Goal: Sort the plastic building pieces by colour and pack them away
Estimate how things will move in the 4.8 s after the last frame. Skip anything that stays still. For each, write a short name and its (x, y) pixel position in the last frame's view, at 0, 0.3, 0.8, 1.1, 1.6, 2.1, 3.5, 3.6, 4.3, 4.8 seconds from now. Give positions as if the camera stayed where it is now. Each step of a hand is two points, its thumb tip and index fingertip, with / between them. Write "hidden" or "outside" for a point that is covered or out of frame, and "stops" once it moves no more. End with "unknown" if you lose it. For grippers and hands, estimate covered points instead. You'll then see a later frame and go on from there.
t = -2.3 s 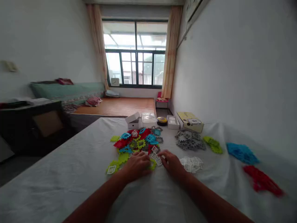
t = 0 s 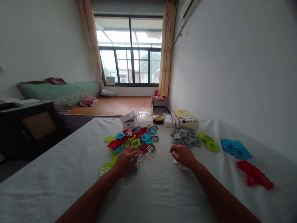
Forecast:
white window piece: (149, 155) (149, 155) (151, 162) (159, 159) (172, 156) hidden hidden hidden hidden hidden
white window piece: (149, 149) (149, 149) (149, 149) (149, 149) (149, 149) (149, 149) (168, 151) (172, 154) hidden hidden
white window piece: hidden (139, 159) (139, 159) (139, 159) (139, 159) (145, 159) hidden hidden hidden hidden
left hand: (138, 156)/(142, 155) (138, 157)/(143, 155) (136, 156)/(139, 156) (136, 164)/(141, 159) (134, 156)/(139, 156) (146, 160)/(148, 160) (141, 164)/(142, 157) (140, 164)/(142, 158) (135, 158)/(138, 157) (137, 170)/(145, 166)
right hand: (174, 152)/(171, 153) (157, 159)/(151, 153) (155, 165)/(152, 165) (154, 167)/(152, 165) (173, 149)/(175, 154) (150, 164)/(150, 162) (162, 148)/(160, 148) (169, 147)/(166, 147) (168, 149)/(170, 154) (160, 157)/(161, 162)

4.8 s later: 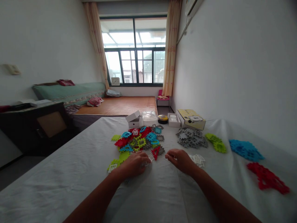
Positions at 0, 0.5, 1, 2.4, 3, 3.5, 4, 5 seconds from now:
white window piece: (150, 158) (151, 158) (152, 161) (155, 169) (185, 159) hidden hidden hidden
white window piece: hidden hidden hidden (150, 172) (150, 176) (149, 176) (150, 175) (180, 155)
left hand: (144, 167)/(152, 164) (145, 161)/(147, 162) (152, 158)/(154, 158) (151, 179)/(151, 171) (150, 177)/(153, 173) (150, 185)/(152, 176) (147, 180)/(153, 176) (142, 169)/(142, 166)
right hand: (167, 156)/(168, 161) (162, 162)/(160, 164) (169, 156)/(168, 156) (160, 172)/(159, 169) (183, 147)/(189, 152) (165, 163)/(168, 166) (160, 171)/(162, 173) (178, 148)/(180, 153)

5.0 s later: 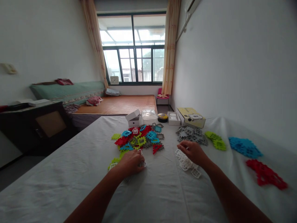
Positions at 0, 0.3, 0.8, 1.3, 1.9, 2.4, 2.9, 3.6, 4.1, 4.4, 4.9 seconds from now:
grey frame piece: hidden hidden (130, 179) (134, 169) (165, 147) (185, 126) hidden hidden hidden hidden hidden
grey frame piece: hidden hidden hidden hidden hidden (134, 167) (140, 157) (189, 131) (185, 133) hidden hidden
blue triangle piece: hidden hidden hidden hidden hidden hidden hidden hidden (133, 146) (151, 154) (152, 154)
lime green toothed piece: hidden hidden hidden hidden hidden hidden hidden hidden (132, 157) (150, 161) (150, 161)
left hand: (143, 168)/(143, 164) (152, 158)/(152, 161) (146, 176)/(150, 168) (130, 176)/(136, 167) (154, 161)/(160, 157) (137, 157)/(141, 154) (143, 158)/(145, 159) (139, 142)/(141, 141) (131, 151)/(130, 150) (141, 151)/(142, 150) (151, 167)/(154, 160)
right hand: (178, 146)/(181, 151) (163, 162)/(162, 159) (173, 157)/(173, 159) (177, 155)/(178, 158) (170, 145)/(170, 143) (188, 128)/(187, 125) (158, 153)/(153, 149) (192, 130)/(192, 127) (190, 135)/(188, 130) (180, 137)/(177, 134) (156, 162)/(153, 155)

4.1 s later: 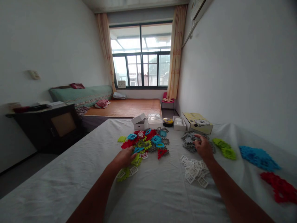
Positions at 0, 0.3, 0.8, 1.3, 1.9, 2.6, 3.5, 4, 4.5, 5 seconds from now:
blue triangle piece: (138, 149) (156, 158) (157, 158) (157, 157) (162, 147) (263, 152) hidden hidden hidden hidden
lime green toothed piece: (137, 160) (155, 165) (155, 165) (156, 166) (158, 162) (159, 154) (215, 143) (225, 148) hidden hidden
left hand: (136, 154)/(135, 153) (146, 155)/(147, 153) (155, 172)/(159, 165) (153, 169)/(154, 167) (153, 167)/(154, 166) (153, 157)/(154, 157) (158, 162)/(159, 162) (157, 161)/(158, 161) (158, 163)/(159, 164) (158, 162)/(159, 163)
right hand: (196, 141)/(194, 136) (185, 143)/(183, 139) (161, 166)/(158, 159) (161, 164)/(160, 163) (168, 151)/(164, 148) (280, 149)/(275, 149) (215, 142)/(213, 141) (227, 147)/(223, 143) unknown

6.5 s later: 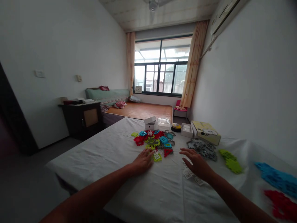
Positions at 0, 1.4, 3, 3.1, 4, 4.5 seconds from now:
blue toothed ring piece: (143, 133) (146, 137) hidden (249, 152) hidden hidden
left hand: (153, 163)/(154, 152) (149, 141)/(146, 142) (161, 151)/(165, 151) (161, 151)/(164, 151) (150, 145)/(153, 144) (155, 149)/(155, 149)
right hand: (185, 160)/(179, 155) (174, 153)/(169, 152) unknown

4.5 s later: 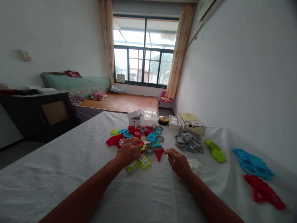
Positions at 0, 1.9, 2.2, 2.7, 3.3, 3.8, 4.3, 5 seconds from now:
lime green square piece: (145, 163) (146, 156) (142, 151) (155, 153) (231, 144) (216, 149) hidden hidden
left hand: (142, 151)/(142, 151) (146, 159)/(146, 158) (142, 146)/(142, 144) (152, 152)/(150, 152) (143, 144)/(144, 142) (135, 141)/(138, 138) (137, 154)/(141, 145) (135, 142)/(137, 141)
right hand: (171, 156)/(164, 154) (162, 160)/(161, 163) (162, 161)/(160, 164) (161, 157)/(159, 154) (235, 147)/(236, 145) (223, 148)/(221, 142) (198, 146)/(194, 140) (193, 147)/(189, 143)

